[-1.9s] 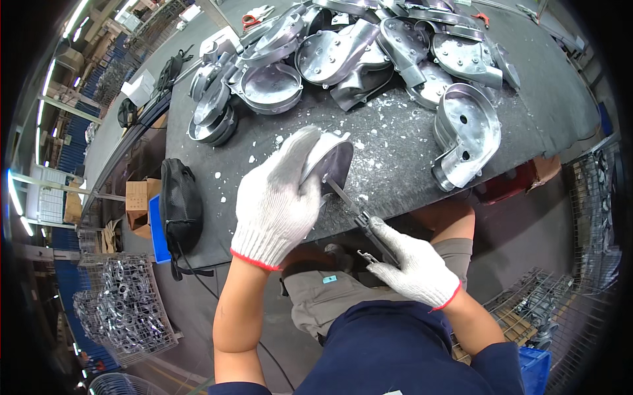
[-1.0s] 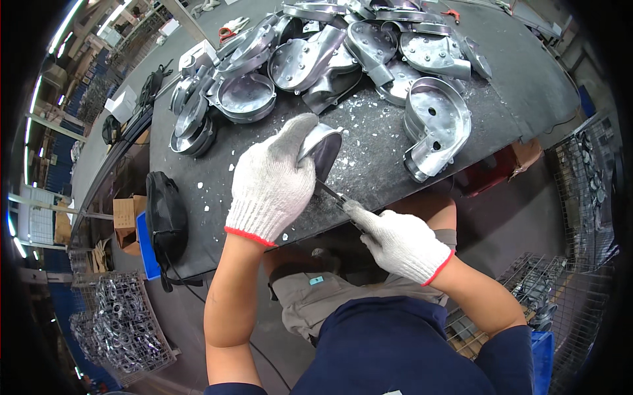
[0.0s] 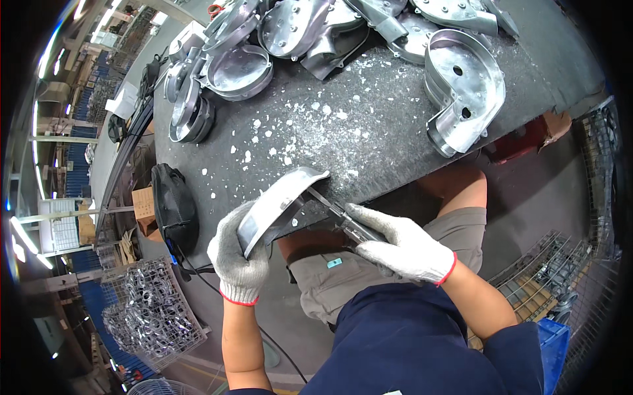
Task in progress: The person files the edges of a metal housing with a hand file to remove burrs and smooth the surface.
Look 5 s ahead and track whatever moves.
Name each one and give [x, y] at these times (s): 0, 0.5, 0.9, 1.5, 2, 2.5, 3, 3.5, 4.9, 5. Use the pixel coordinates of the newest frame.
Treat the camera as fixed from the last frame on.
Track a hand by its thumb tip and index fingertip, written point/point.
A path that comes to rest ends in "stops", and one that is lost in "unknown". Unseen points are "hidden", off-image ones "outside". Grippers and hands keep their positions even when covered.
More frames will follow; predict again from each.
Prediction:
silver metal housing: [280, 208] [280, 209] [280, 208] [284, 207] [324, 228] [327, 227] [328, 226] [277, 186] [280, 214] [279, 213]
hand file with dark handle: [343, 218] [340, 216] [347, 218] [342, 215] [413, 214] [374, 235] [398, 211] [390, 223] [327, 221] [334, 224]
left hand: [257, 224]/[246, 204] [251, 234]/[245, 208] [260, 227]/[248, 206] [266, 224]/[252, 204] [308, 260]/[312, 241] [319, 262]/[322, 244] [318, 262]/[320, 245] [254, 203]/[236, 191] [259, 236]/[234, 226] [261, 236]/[237, 227]
right hand: [361, 247]/[351, 208] [363, 247]/[350, 205] [364, 245]/[353, 212] [360, 240]/[351, 211] [408, 268]/[412, 223] [398, 266]/[387, 225] [407, 254]/[409, 208] [397, 274]/[401, 221] [350, 254]/[335, 213] [356, 253]/[341, 221]

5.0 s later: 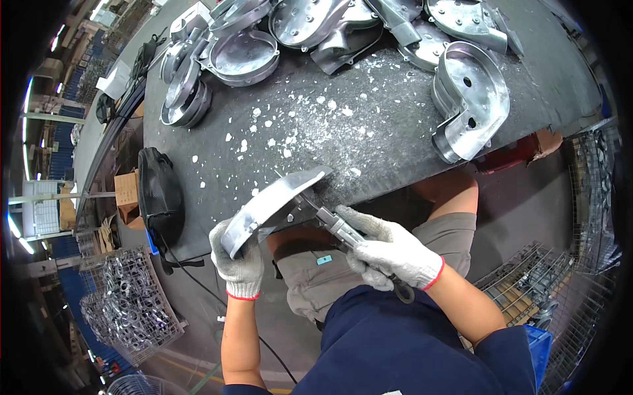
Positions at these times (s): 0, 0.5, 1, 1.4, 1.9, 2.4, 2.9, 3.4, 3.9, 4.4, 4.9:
silver metal housing: [273, 207] [303, 157] [328, 214] [329, 215] [293, 187] [304, 176] [304, 175] [309, 178] [303, 185] stops
hand file with dark handle: [332, 222] [353, 184] [412, 218] [371, 218] [411, 213] [374, 227] [372, 230] [384, 239] [385, 226] [377, 228] [374, 221]
left hand: [252, 230]/[228, 219] [265, 187]/[256, 150] [311, 251]/[317, 234] [315, 252]/[321, 237] [266, 210]/[252, 192] [267, 188]/[253, 169] [265, 185]/[253, 165] [279, 187]/[256, 163] [278, 195]/[255, 169] stops
right hand: [356, 253]/[339, 219] [373, 232]/[365, 191] [411, 266]/[423, 217] [393, 256]/[384, 217] [408, 264]/[425, 209] [390, 267]/[385, 232] [389, 263]/[384, 229] [393, 272]/[393, 239] [400, 260]/[400, 222] [391, 264]/[392, 228] [383, 246]/[385, 212]

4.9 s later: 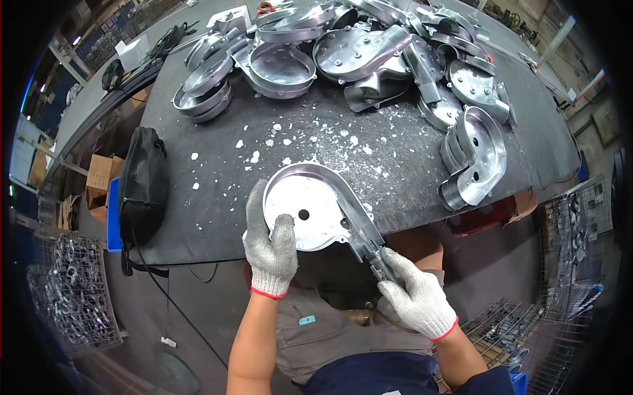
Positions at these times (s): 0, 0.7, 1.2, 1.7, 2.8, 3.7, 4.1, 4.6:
silver metal housing: [313, 208] [313, 213] [321, 222] [321, 233] [325, 236] [327, 237] [325, 236] [319, 227]
hand file with dark handle: [375, 257] [353, 238] [339, 243] [334, 261] [347, 271] [351, 279] [377, 291] [413, 276]
left hand: [281, 216]/[259, 181] [272, 214]/[262, 182] [276, 222]/[273, 189] [266, 220]/[279, 190] [267, 217]/[286, 191] [275, 213]/[290, 191] [269, 214]/[285, 190] [288, 240]/[262, 204]
right hand: [383, 282]/[386, 249] [368, 265]/[366, 234] [360, 277]/[353, 244] [366, 294]/[350, 260] [385, 300]/[364, 269] [382, 308]/[364, 276] [404, 318]/[391, 287] [406, 332]/[414, 281]

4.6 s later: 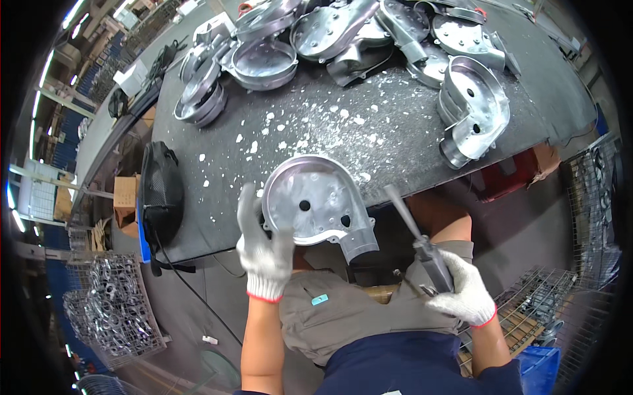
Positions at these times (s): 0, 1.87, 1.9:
silver metal housing: [315, 204] [346, 187] [347, 188]
hand file with dark handle: [423, 247] [374, 211] [375, 210]
left hand: [285, 221]/[259, 190] [330, 220]/[329, 188] [330, 221]/[329, 188]
right hand: [419, 308]/[427, 253] [389, 266]/[384, 223] [391, 264]/[387, 221]

